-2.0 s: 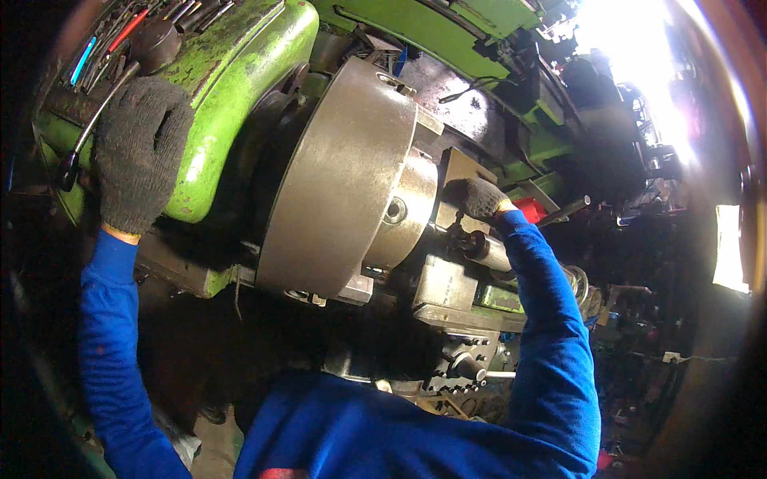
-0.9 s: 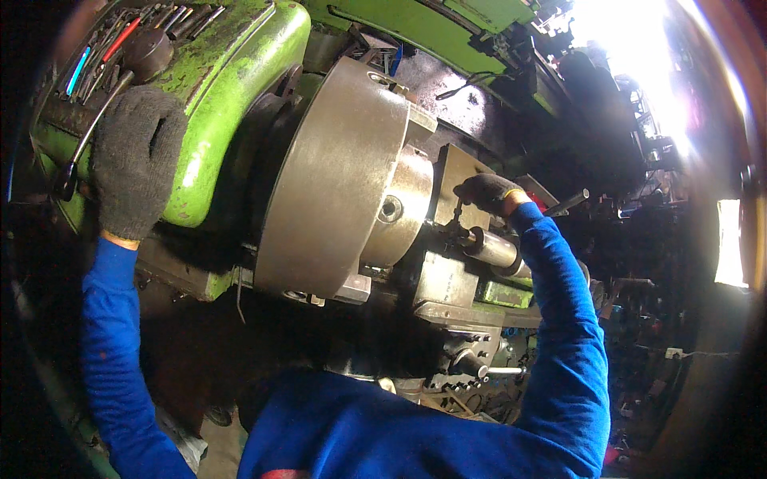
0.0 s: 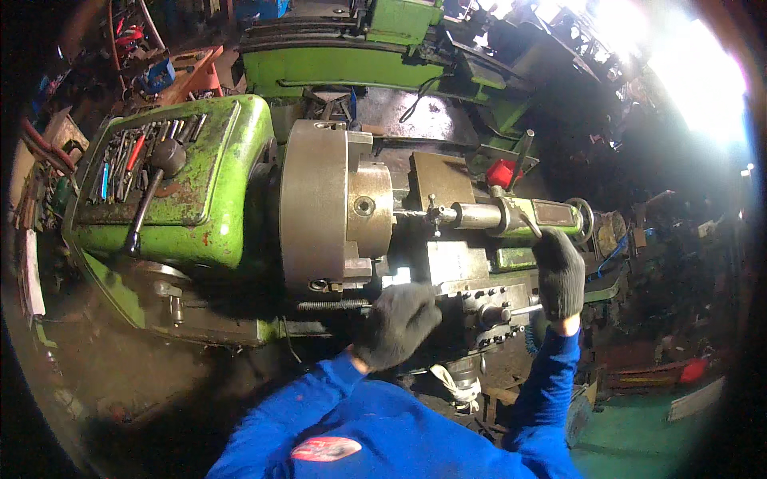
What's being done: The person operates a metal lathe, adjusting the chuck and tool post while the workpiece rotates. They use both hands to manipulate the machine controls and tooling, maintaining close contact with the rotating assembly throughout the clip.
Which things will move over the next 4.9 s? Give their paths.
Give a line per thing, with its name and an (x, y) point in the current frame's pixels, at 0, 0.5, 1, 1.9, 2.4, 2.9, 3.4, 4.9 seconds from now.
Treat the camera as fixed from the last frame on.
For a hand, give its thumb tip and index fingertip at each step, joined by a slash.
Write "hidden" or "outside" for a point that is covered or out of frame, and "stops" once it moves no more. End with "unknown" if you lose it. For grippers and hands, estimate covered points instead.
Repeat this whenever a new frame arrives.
steel L-shaped hex key: (529, 224) (529, 266) (504, 272) (520, 267) (519, 267) (521, 267) (525, 268) (462, 300)
left hand: (430, 309)/(434, 294) (426, 220)/(435, 226) (410, 223)/(421, 231) (430, 223)/(443, 229) (425, 225)/(436, 233) (431, 223)/(440, 232) (432, 221)/(441, 231) (413, 296)/(411, 284)
right hand: (534, 246)/(536, 238) (525, 277)/(534, 269) (505, 286)/(514, 275) (516, 273)/(524, 268) (517, 274)/(525, 271) (519, 275)/(526, 272) (520, 272)/(527, 268) (472, 305)/(464, 295)

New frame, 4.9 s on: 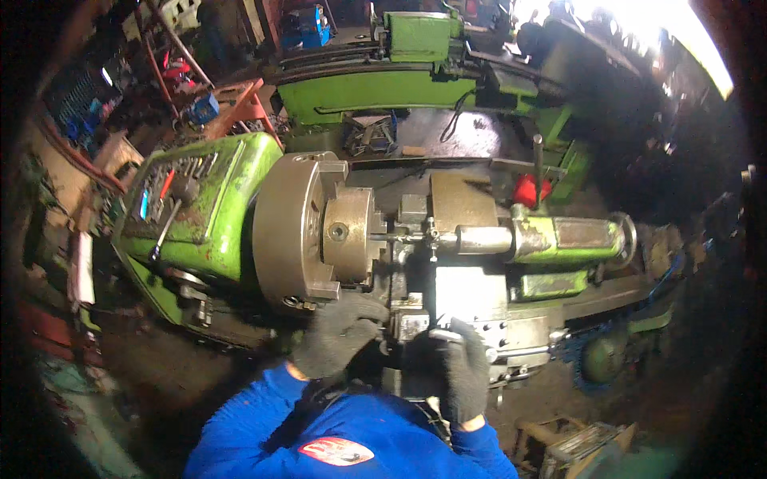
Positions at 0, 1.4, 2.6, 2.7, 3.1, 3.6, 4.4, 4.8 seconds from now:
steel L-shaped hex key: (445, 335) (391, 272) (388, 258) (382, 260) (387, 259) (381, 263) (391, 406) (431, 348)
left hand: (377, 324)/(381, 312) (330, 170)/(318, 159) (332, 169)/(319, 159) (323, 173)/(310, 163) (330, 169)/(319, 160) (326, 167)/(317, 158) (386, 370)/(397, 358) (389, 337)/(397, 330)
right hand: (453, 342)/(450, 330) (408, 246)/(410, 246) (406, 246)/(419, 240) (400, 250)/(414, 240) (421, 249)/(418, 238) (404, 252)/(414, 249) (377, 372)/(370, 367) (395, 341)/(400, 335)

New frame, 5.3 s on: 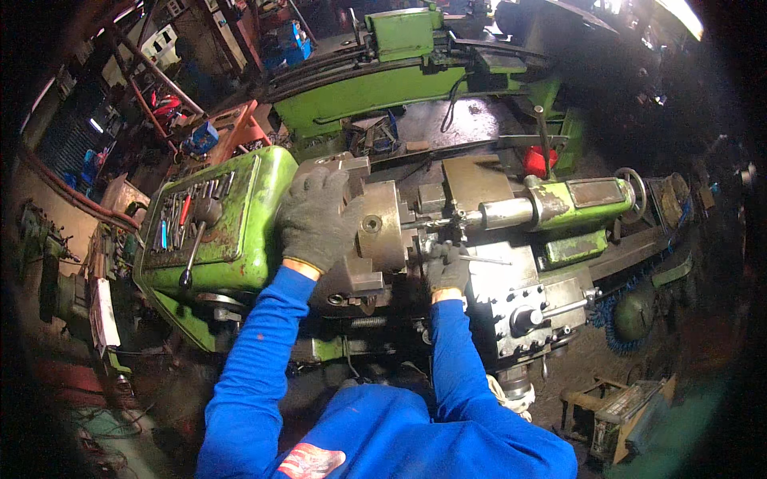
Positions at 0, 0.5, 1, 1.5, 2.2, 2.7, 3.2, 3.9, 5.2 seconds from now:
steel L-shaped hex key: (483, 260) (488, 251) (489, 243) (489, 251) (494, 253) (503, 257) (490, 252) (485, 250) hidden
left hand: (359, 204)/(344, 178) (357, 204)/(344, 182) (359, 202)/(347, 183) (360, 204)/(347, 183) (366, 201)/(354, 180) (362, 202)/(349, 184) (375, 229)/(369, 207) (451, 251)/(444, 253) (462, 231)/(463, 219)
right hand: (447, 245)/(452, 242) (445, 238)/(449, 236) (440, 240)/(441, 245) (441, 235)/(442, 239) (445, 233)/(448, 228) (445, 234)/(451, 229) (465, 248)/(468, 249) (501, 259)/(497, 246) (508, 257)/(497, 238)

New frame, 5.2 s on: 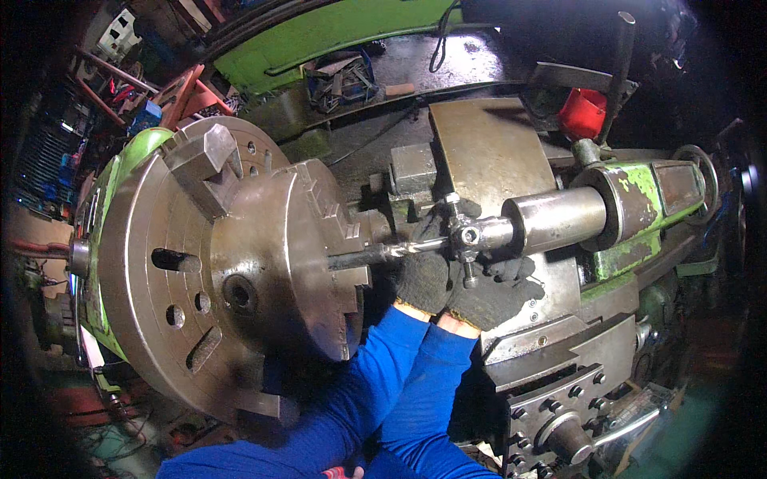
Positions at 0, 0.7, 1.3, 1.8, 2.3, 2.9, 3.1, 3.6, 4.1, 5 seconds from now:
steel L-shaped hex key: hidden hidden (538, 281) (546, 280) hidden hidden hidden (465, 303) (424, 360) (484, 202)
left hand: (468, 242)/(471, 217) (453, 236)/(457, 214) (473, 274)/(472, 265) (482, 286)/(477, 283) (487, 293)/(480, 290) (465, 281)/(459, 285) (471, 264)/(461, 266) (443, 293)/(448, 303) (431, 404)/(430, 394) (188, 305)/(128, 263)
right hand: (542, 278)/(525, 244) (551, 285)/(534, 237) (546, 276)/(533, 243) (543, 272)/(534, 250) (505, 263)/(523, 253) (517, 248)/(510, 235) (519, 247)/(511, 235) (488, 297)/(482, 296) (440, 371)/(459, 345) (516, 204)/(518, 193)

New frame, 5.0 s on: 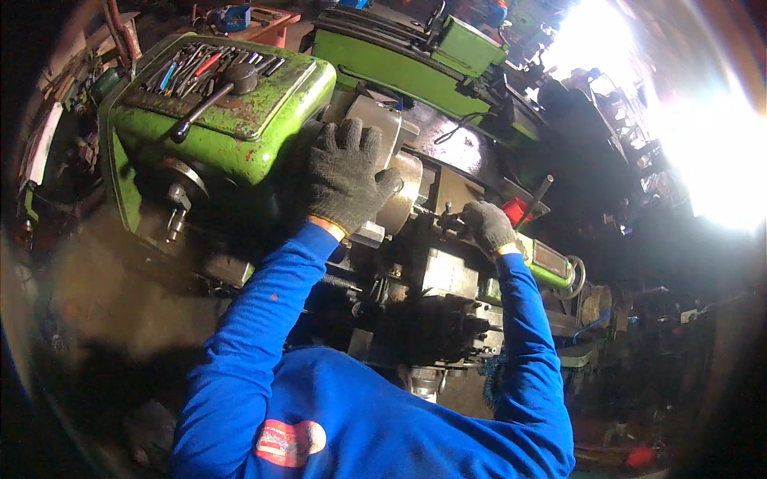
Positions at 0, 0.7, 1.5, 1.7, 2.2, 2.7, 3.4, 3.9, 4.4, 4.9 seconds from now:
steel L-shaped hex key: (455, 216) (453, 218) (461, 221) (469, 222) (488, 226) (487, 232) hidden hidden hidden hidden
left hand: (394, 172)/(376, 138) (390, 171)/(375, 136) (442, 229)/(443, 197) (490, 233)/(489, 215) (487, 213)/(480, 213) (485, 210)/(480, 211) (424, 280)/(429, 264) (374, 206)/(367, 170) (360, 204)/(358, 172) (355, 205)/(354, 172)
right hand: (468, 222)/(470, 219) (463, 221)/(467, 216) (472, 223)/(476, 218) (482, 232)/(488, 222) (479, 235)/(489, 230) (479, 240)/(489, 241) (461, 222)/(462, 214) (463, 210)/(452, 205) (449, 214)/(438, 210) (446, 212)/(433, 212)

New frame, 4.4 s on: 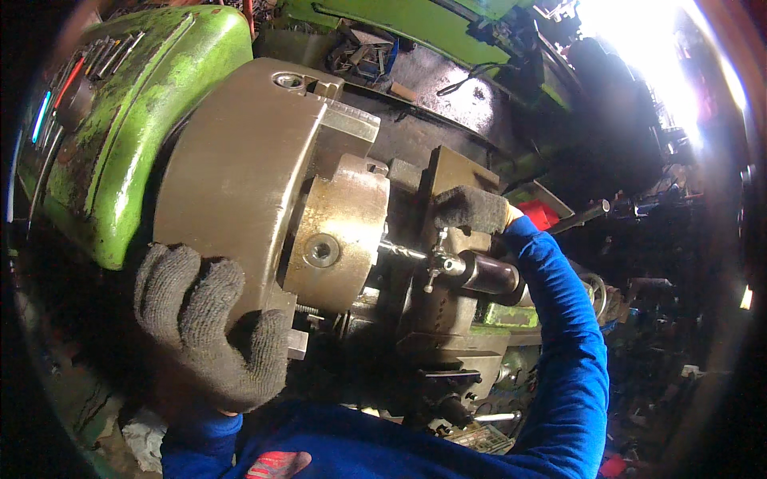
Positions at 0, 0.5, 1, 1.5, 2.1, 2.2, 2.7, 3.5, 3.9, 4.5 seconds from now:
steel L-shaped hex key: hidden hidden hidden hidden hidden hidden hidden hidden (489, 162) (450, 326)
left hand: (249, 314)/(221, 269) (240, 316)/(215, 271) (258, 306)/(225, 260) (254, 306)/(224, 259) (463, 220)/(458, 194) (448, 219)/(446, 198) (469, 214)/(448, 203) (500, 228)/(494, 212) (453, 329)/(450, 317) (427, 298)/(432, 300)
right hand: (444, 223)/(428, 212) (440, 217)/(423, 213) (444, 219)/(429, 212) (436, 219)/(424, 204) (463, 204)/(452, 200) (459, 205)/(447, 200) (453, 211)/(448, 206) (463, 207)/(451, 195) (492, 186)/(486, 183) (478, 342)/(474, 324)

